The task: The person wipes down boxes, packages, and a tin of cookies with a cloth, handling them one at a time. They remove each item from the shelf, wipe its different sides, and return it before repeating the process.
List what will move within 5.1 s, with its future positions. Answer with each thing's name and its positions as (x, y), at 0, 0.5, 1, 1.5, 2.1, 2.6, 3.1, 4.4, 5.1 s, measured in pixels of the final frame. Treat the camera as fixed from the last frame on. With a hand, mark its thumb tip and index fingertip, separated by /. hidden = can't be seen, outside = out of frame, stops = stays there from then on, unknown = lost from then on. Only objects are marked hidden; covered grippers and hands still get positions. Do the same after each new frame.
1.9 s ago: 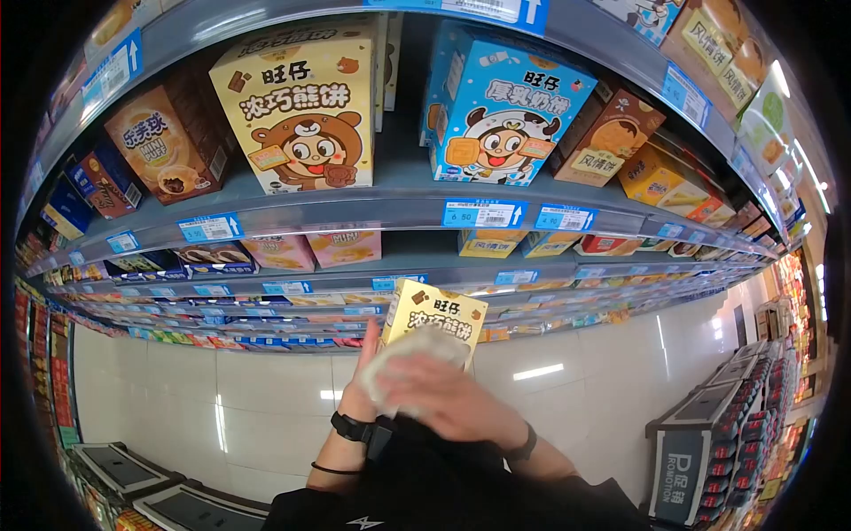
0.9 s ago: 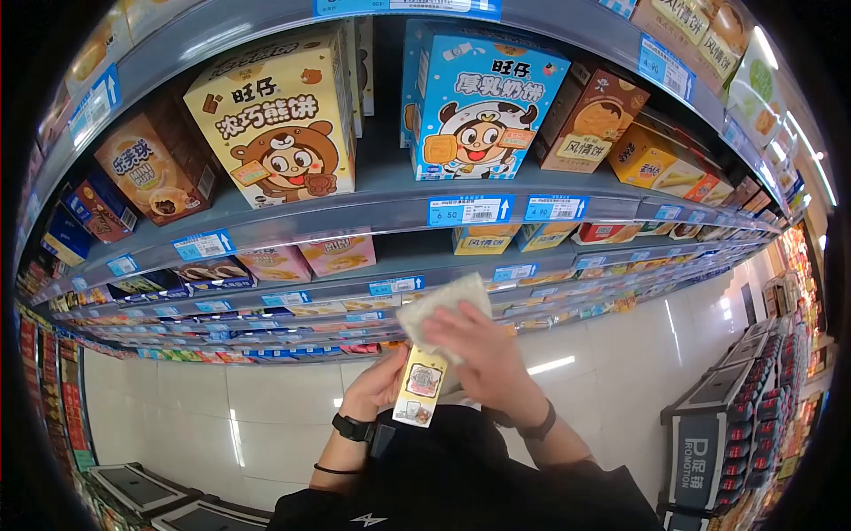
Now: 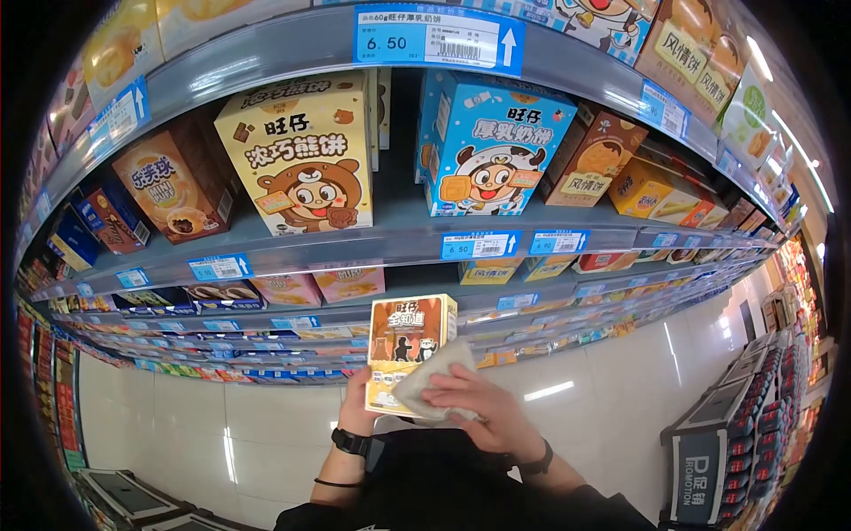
yellow bear biscuit box: (410, 354) (421, 358) (426, 364) (434, 370) (413, 364) (421, 361) (401, 357) (424, 355) (397, 355)
pale wiping cloth: (436, 380) (428, 381) (405, 414) (407, 411) (425, 386) (420, 398) (441, 369) (524, 335) (465, 364)
left hand: (377, 365)/(396, 344) (373, 344)/(416, 340) (380, 349)/(418, 342) (388, 353)/(427, 351) (384, 357)/(422, 353) (394, 363)/(420, 351) (387, 364)/(387, 335) (411, 367)/(409, 348) (379, 374)/(415, 350)
right hand: (452, 415)/(434, 399) (429, 419)/(405, 407) (414, 450)/(387, 450) (421, 441)/(390, 441) (439, 426)/(414, 413) (433, 429)/(409, 418) (452, 381)/(440, 365) (537, 340)/(530, 317) (467, 382)/(467, 361)

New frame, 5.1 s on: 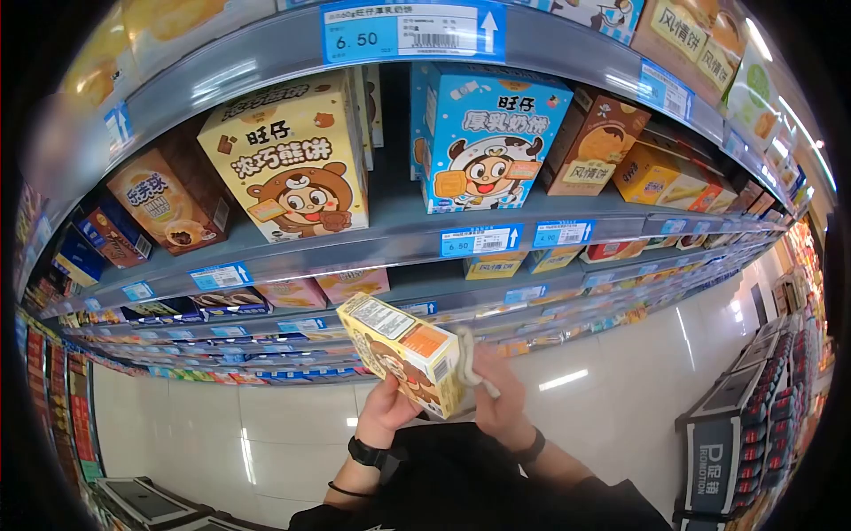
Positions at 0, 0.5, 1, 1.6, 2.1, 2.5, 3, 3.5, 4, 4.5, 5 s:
yellow bear biscuit box: (403, 354) (422, 340) (440, 303) (431, 273) (429, 280) stops
pale wiping cloth: (469, 364) (524, 342) (469, 348) (463, 329) (465, 330) (533, 293) (531, 293) (546, 321) (574, 350) (573, 334) (555, 366)
blue and yellow wafer cookie box: (493, 267) (493, 267) (493, 267) (493, 267) (493, 267) (493, 267) (503, 268) (505, 286) (502, 326) (520, 337) (521, 342)
left hand: (385, 375)/(421, 349) (431, 355)/(406, 319) (427, 315)/(400, 280) (410, 299)/(399, 288) (422, 306)/(403, 291) (507, 297)/(495, 271) (502, 284)/(481, 264) (497, 314)/(486, 298) (515, 334)/(499, 308) (504, 322)/(530, 309) (504, 321)/(538, 314)
right hand: (473, 381)/(472, 360) (544, 330)/(535, 319) (482, 341)/(473, 332) (472, 318)/(461, 309) (480, 324)/(470, 316) (551, 294)/(541, 285) (538, 289)/(530, 281) (558, 315)/(551, 307) (589, 323)/(575, 318) (577, 359)/(568, 346) (567, 388)/(553, 381)

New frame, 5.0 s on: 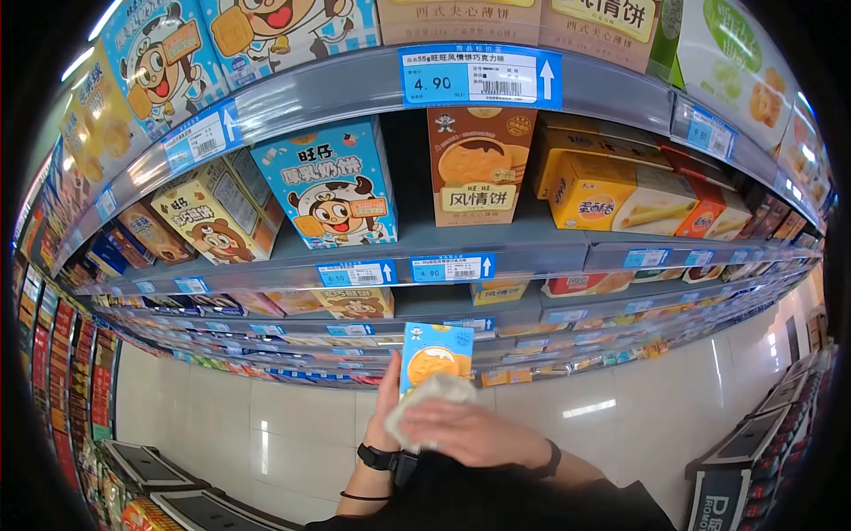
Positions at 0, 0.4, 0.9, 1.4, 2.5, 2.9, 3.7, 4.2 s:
pale wiping cloth: (428, 406) (454, 364) (451, 361) (460, 359) (464, 354) (418, 410) (478, 370) (444, 390)
left hand: (392, 351)/(443, 349) (400, 360)/(444, 356) (411, 361)/(446, 362) (412, 360)/(445, 360) (400, 355)/(435, 354) (393, 349)/(439, 352) (409, 360)/(447, 358) (391, 353)/(432, 351)
right hand: (442, 432)/(418, 421) (457, 402)/(435, 387) (456, 387)/(435, 377) (465, 398)/(443, 382) (463, 384)/(447, 370) (426, 443)/(405, 434) (483, 404)/(467, 391) (458, 421)/(436, 411)

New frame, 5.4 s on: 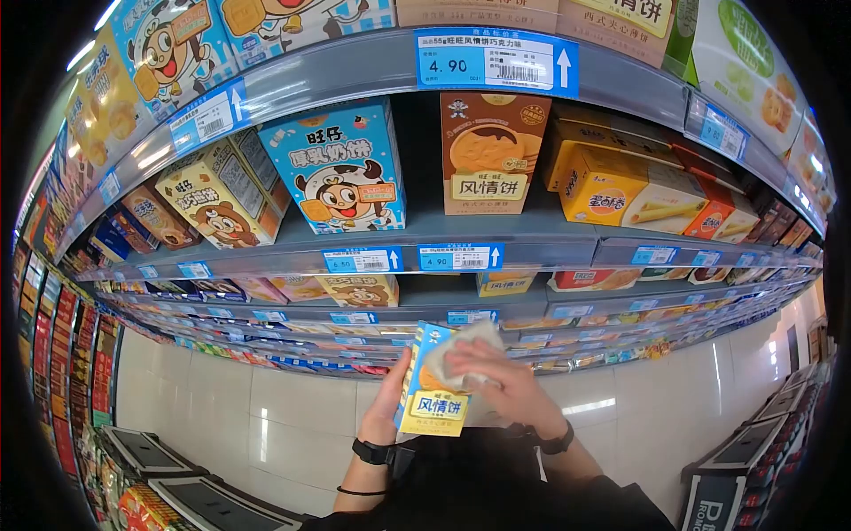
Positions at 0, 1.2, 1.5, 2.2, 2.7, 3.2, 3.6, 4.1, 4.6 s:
pale wiping cloth: (464, 354) (463, 346) (442, 355) (453, 379) (436, 401) (455, 365) (467, 352) (479, 359) (451, 369)
blue and yellow wafer cookie box: (436, 380) (431, 370) (413, 361) (420, 338) (396, 359) (399, 368) (399, 367) (409, 359) (417, 361)
left hand: (406, 349)/(442, 348) (393, 352)/(425, 346) (372, 348)/(412, 343) (413, 357)/(413, 334) (372, 376)/(405, 350) (420, 394)/(409, 352) (418, 387)/(401, 351) (390, 378)/(399, 333) (441, 400)/(427, 354)
right hand: (469, 385)/(451, 376) (467, 386)/(449, 375) (456, 380)/(441, 366) (465, 408)/(446, 396) (450, 426)/(431, 413) (479, 382)/(469, 362) (471, 380)/(461, 361) (494, 373)/(484, 357) (459, 381)/(447, 365)

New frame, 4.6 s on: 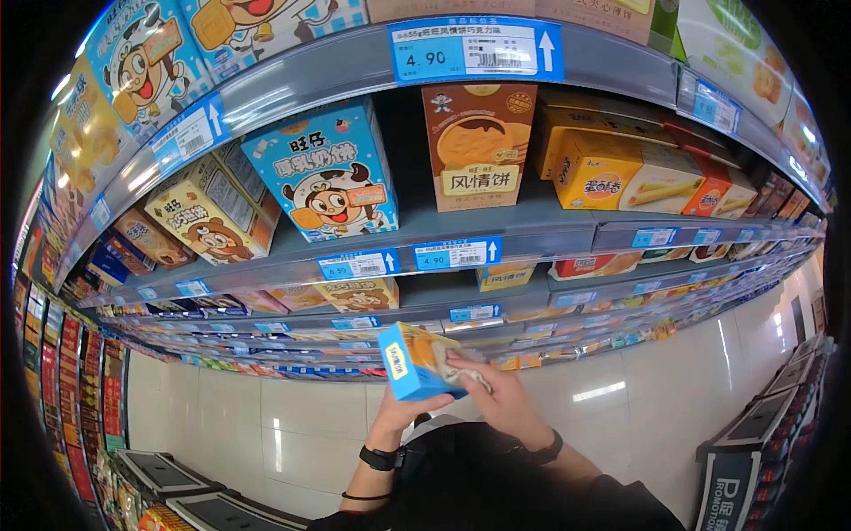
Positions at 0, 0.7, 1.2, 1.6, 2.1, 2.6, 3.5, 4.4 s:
pale wiping cloth: (456, 368) (445, 369) (462, 364) (474, 372) (508, 352) (463, 403) (500, 393) (477, 389)
blue and yellow wafer cookie box: (422, 362) (428, 373) (456, 389) (454, 403) (427, 368) (432, 346) (414, 351) (449, 368)
left hand: (449, 400)/(431, 354) (457, 417)/(442, 357) (461, 426)/(445, 354) (462, 426)/(452, 361) (394, 378)/(425, 353) (405, 356)/(424, 337) (410, 387)/(395, 341) (448, 388)/(437, 356)
right hand: (465, 380)/(452, 364) (456, 397)/(437, 384) (472, 394)/(453, 380) (483, 389)/(462, 377) (530, 361)/(519, 344) (470, 426)/(451, 417) (519, 372)/(502, 367) (491, 391)/(481, 383)

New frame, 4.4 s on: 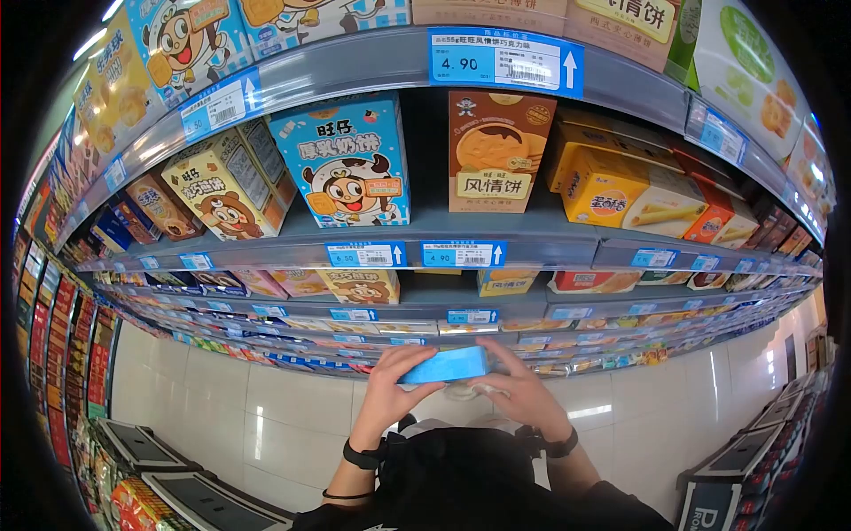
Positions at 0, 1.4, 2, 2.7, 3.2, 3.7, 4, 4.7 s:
pale wiping cloth: (468, 389) (468, 415) (486, 364) (449, 334) (444, 315) (440, 320) (505, 322) (544, 347)
blue and yellow wafer cookie box: (443, 365) (420, 337) (442, 326) (441, 301) (439, 288) stops
blue and yellow wafer cookie box: (508, 281) (508, 281) (508, 281) (508, 281) (508, 281) (508, 281) (508, 281) (520, 312)
left hand: (441, 385)/(433, 352) (376, 334)/(395, 314) (432, 365)/(403, 323) (420, 333)/(411, 308) (419, 320)/(408, 284) (418, 327)/(406, 286) (441, 322)/(434, 299) (495, 336)/(493, 320)
right hand: (482, 392)/(473, 384) (473, 401)/(458, 397) (508, 355)/(497, 339) (468, 328)/(460, 320) (460, 308)/(453, 300) (454, 316)/(445, 307) (521, 325)/(514, 317) (558, 340)/(550, 330)

